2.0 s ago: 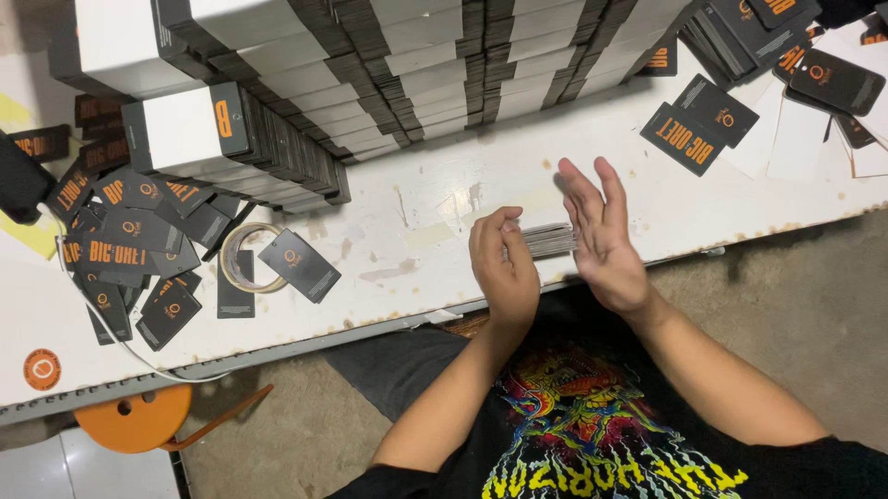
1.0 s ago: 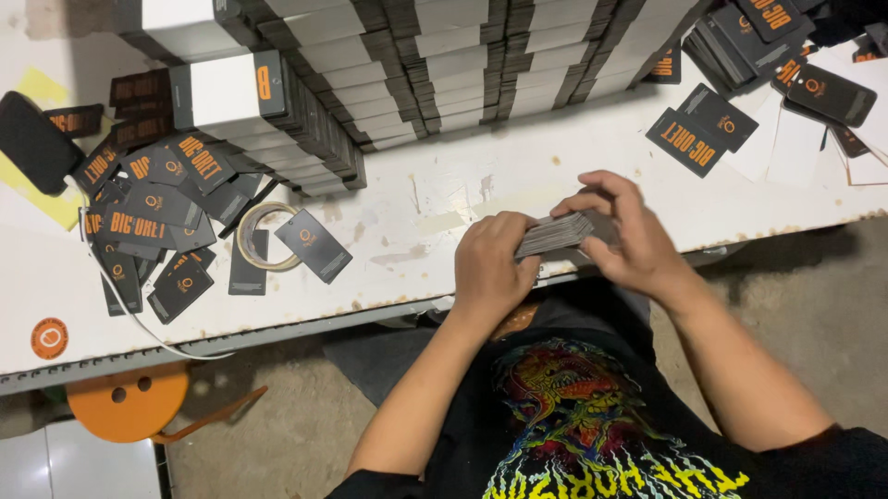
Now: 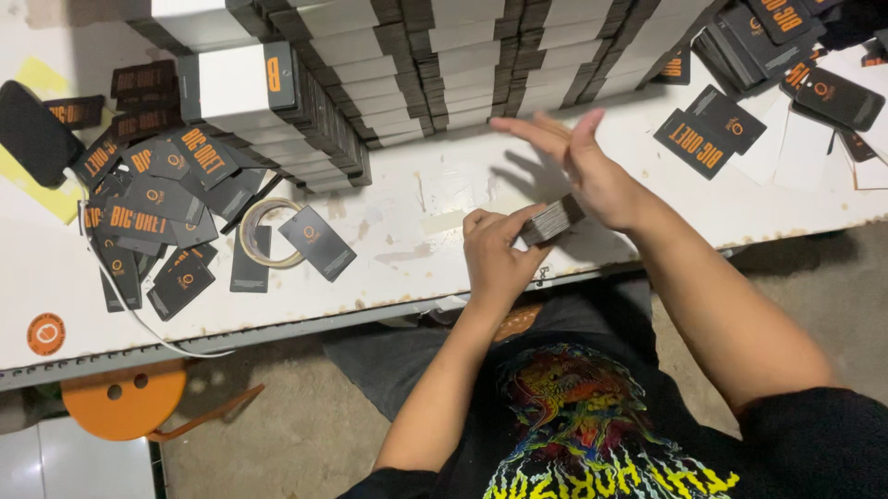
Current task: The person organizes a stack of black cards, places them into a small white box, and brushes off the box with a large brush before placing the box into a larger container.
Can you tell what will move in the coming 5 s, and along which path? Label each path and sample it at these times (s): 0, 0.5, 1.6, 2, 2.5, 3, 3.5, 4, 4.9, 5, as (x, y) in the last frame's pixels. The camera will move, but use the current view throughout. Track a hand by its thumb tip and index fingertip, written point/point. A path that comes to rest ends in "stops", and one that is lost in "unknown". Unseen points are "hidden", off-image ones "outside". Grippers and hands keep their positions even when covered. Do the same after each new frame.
stack of black cards: (552, 222) (532, 229) (546, 230) stops
white paper wrapper: (812, 155) (812, 155) (812, 155) (812, 155) (791, 195) (562, 251) (561, 250) (557, 254) (554, 251) (550, 245)
left hand: (548, 239)/(541, 218) (535, 240)/(525, 239) (545, 243)/(542, 221) (552, 241)/(545, 219) (551, 241)/(543, 219) (532, 244)/(512, 191) (525, 242)/(528, 202) (517, 242)/(526, 209) (528, 238)/(526, 213) (531, 237)/(528, 212)
right hand: (597, 117)/(488, 130) (499, 257)/(498, 211) (556, 238)/(563, 206) (795, 158)/(853, 157) (803, 219)/(815, 207) (577, 269)/(575, 255) (585, 246)/(581, 236) (559, 242)/(560, 248) (558, 238)/(564, 250) (556, 231)/(565, 245)

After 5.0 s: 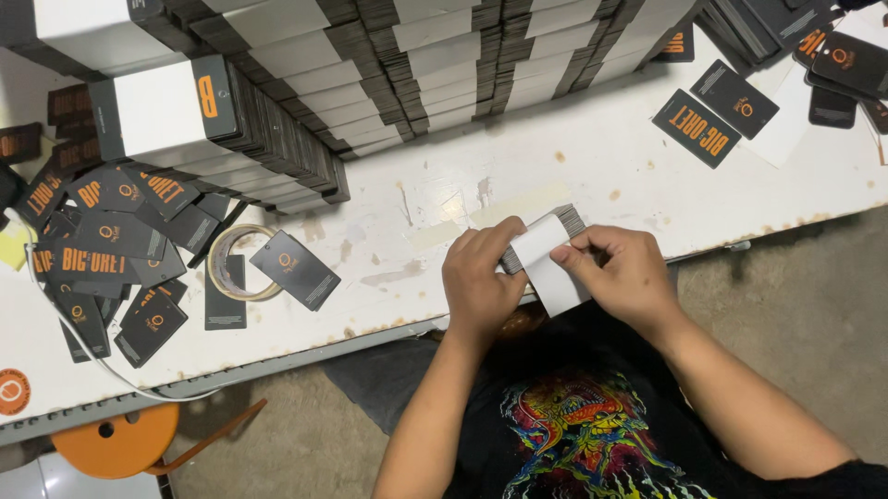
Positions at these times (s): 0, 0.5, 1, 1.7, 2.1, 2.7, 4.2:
stack of black cards: (542, 240) (544, 238) (544, 240) (544, 243) (544, 232) (573, 305) (539, 294)
white paper wrapper: (551, 262) (546, 254) (545, 251) (553, 269) (553, 254) (581, 337) (553, 312)
left hand: (528, 253)/(524, 227) (523, 263)/(524, 228) (539, 265)/(526, 228) (525, 236)/(526, 257) (530, 257)/(515, 253) (594, 351)/(577, 318) (529, 316)/(540, 284)
right hand: (556, 245)/(567, 258) (546, 244)/(573, 252) (548, 247)/(575, 252) (533, 238)/(530, 214) (580, 244)/(604, 176) (608, 309)/(611, 303) (543, 322)/(546, 294)

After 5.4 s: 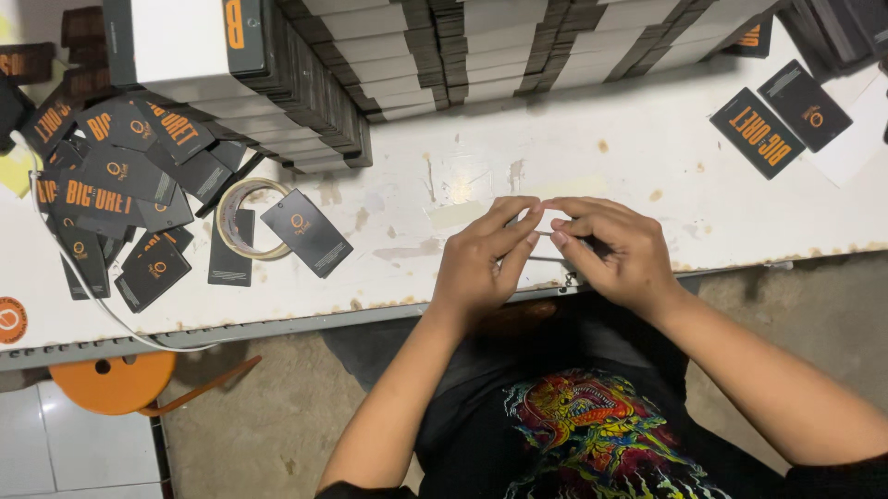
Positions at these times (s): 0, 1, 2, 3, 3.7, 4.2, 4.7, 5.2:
stack of black cards: (548, 236) (562, 240) (545, 252) (498, 251) (498, 248) (496, 252) stops
white paper wrapper: (545, 243) (554, 246) (543, 253) (496, 252) stops
strip of masking tape: hidden hidden (561, 189) (561, 189) (561, 189) (561, 189) (562, 189) (517, 261)
left hand: (535, 236)/(544, 211) (544, 236)/(548, 217) (529, 261)/(531, 262) (485, 255)/(486, 247) (484, 253)/(487, 252) (483, 256)/(487, 252) stops
right hand: (549, 232)/(554, 234) (547, 229)/(560, 241) (704, 170)/(702, 174) (610, 173)/(606, 177) (609, 170)/(608, 177) (623, 166)/(618, 175) (606, 172)/(606, 179) (527, 258)/(531, 252)

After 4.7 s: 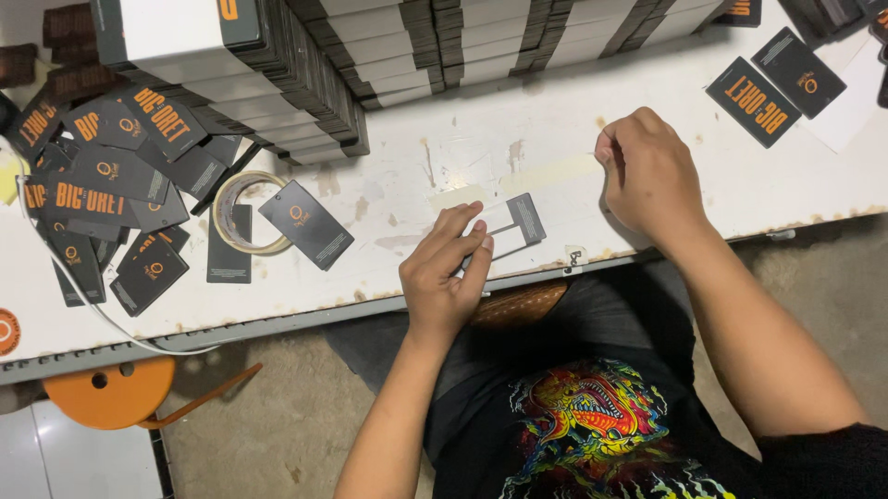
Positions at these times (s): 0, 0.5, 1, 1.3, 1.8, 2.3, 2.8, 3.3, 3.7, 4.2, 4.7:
stack of black cards: (502, 230) (499, 230) (495, 241) (493, 245) (496, 241) (495, 235) (502, 244) (582, 272) (558, 235) (552, 228) (556, 215)
white paper wrapper: (501, 231) (497, 230) (492, 244) (492, 249) (496, 241) (492, 235) (498, 244) (581, 272) (557, 235) (549, 228) (555, 215)
strip of masking tape: (562, 168) (522, 240) (493, 235) (488, 235) (492, 227) (489, 225) (494, 229) hidden hidden hidden hidden
left hand: (489, 235)/(493, 231) (486, 237)/(489, 230) (482, 237)/(486, 233) (483, 238)/(485, 227) (491, 242)/(486, 243) (498, 254)/(453, 217) (516, 284)/(469, 216) (556, 262)/(556, 244) (572, 259)/(552, 212) (552, 245)/(537, 215) (552, 240)/(541, 201)
right hand: (606, 146)/(607, 154) (534, 233)/(537, 227) (502, 232)/(503, 224) (501, 232)/(504, 221) (502, 214)/(512, 197) (483, 234)/(508, 205) (537, 177)/(531, 191) (581, 288)/(585, 232) (567, 247)/(565, 181) outside outside

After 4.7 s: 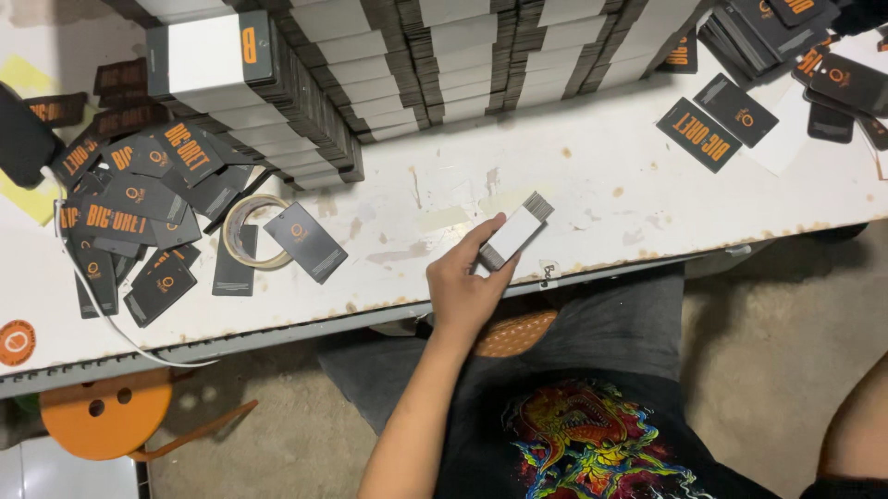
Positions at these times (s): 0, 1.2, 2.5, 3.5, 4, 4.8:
stack of black cards: (515, 231) (490, 248) (525, 218) (512, 205) (499, 229) (520, 188)
white paper wrapper: (513, 231) hidden (524, 225) (521, 192) (525, 189) (533, 182)
wooden brush with black bristles: hidden (535, 227) (627, 178) (564, 160) (523, 197) (609, 161)
left hand: (513, 254)/(500, 219) (516, 251)/(500, 231) (548, 248)/(503, 183) (519, 229)/(495, 197) (517, 229)/(504, 205) (531, 211)/(503, 177)
right hand: (855, 170)/(869, 152) (578, 292)/(579, 277) (653, 260)/(655, 233) (619, 250)/(613, 221) (583, 276)/(572, 242) (646, 253)/(649, 214)

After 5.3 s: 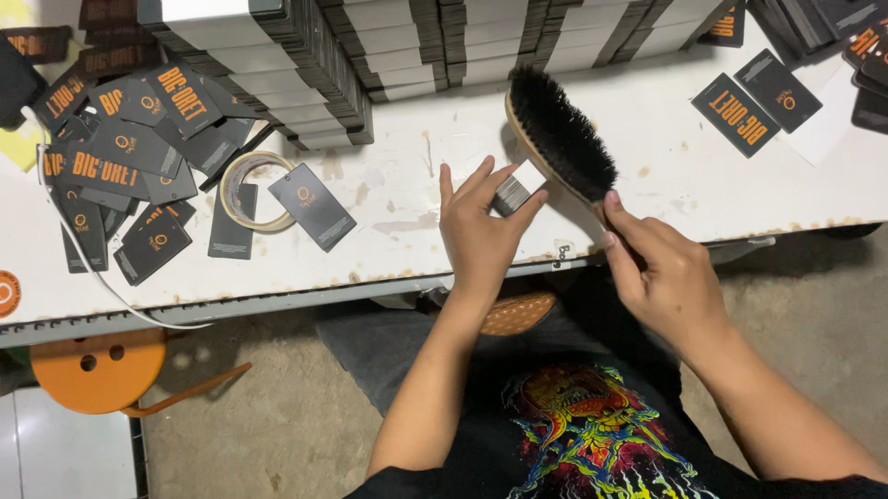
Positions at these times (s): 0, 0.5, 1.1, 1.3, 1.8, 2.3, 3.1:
stack of black cards: (520, 187) (517, 190) (511, 193) (519, 186) (546, 154) (550, 146) (521, 152)
white paper wrapper: (529, 177) (528, 180) (529, 176) (529, 175) (540, 160) (550, 146) (529, 164)
wooden brush with black bristles: (569, 152) (566, 152) (548, 161) (565, 149) (645, 154) (650, 116) (635, 119)
left hand: (546, 194)/(519, 166) (535, 202)/(512, 181) (533, 206)/(510, 190) (540, 198)/(509, 177) (551, 172)/(535, 143) (551, 175)/(537, 137) (530, 180)/(516, 150)
right hand: (610, 239)/(609, 198) (615, 242)/(614, 206) (601, 248)/(599, 211) (614, 228)/(604, 191) (675, 231)/(660, 205) (693, 230)/(706, 200) (676, 205)/(672, 162)

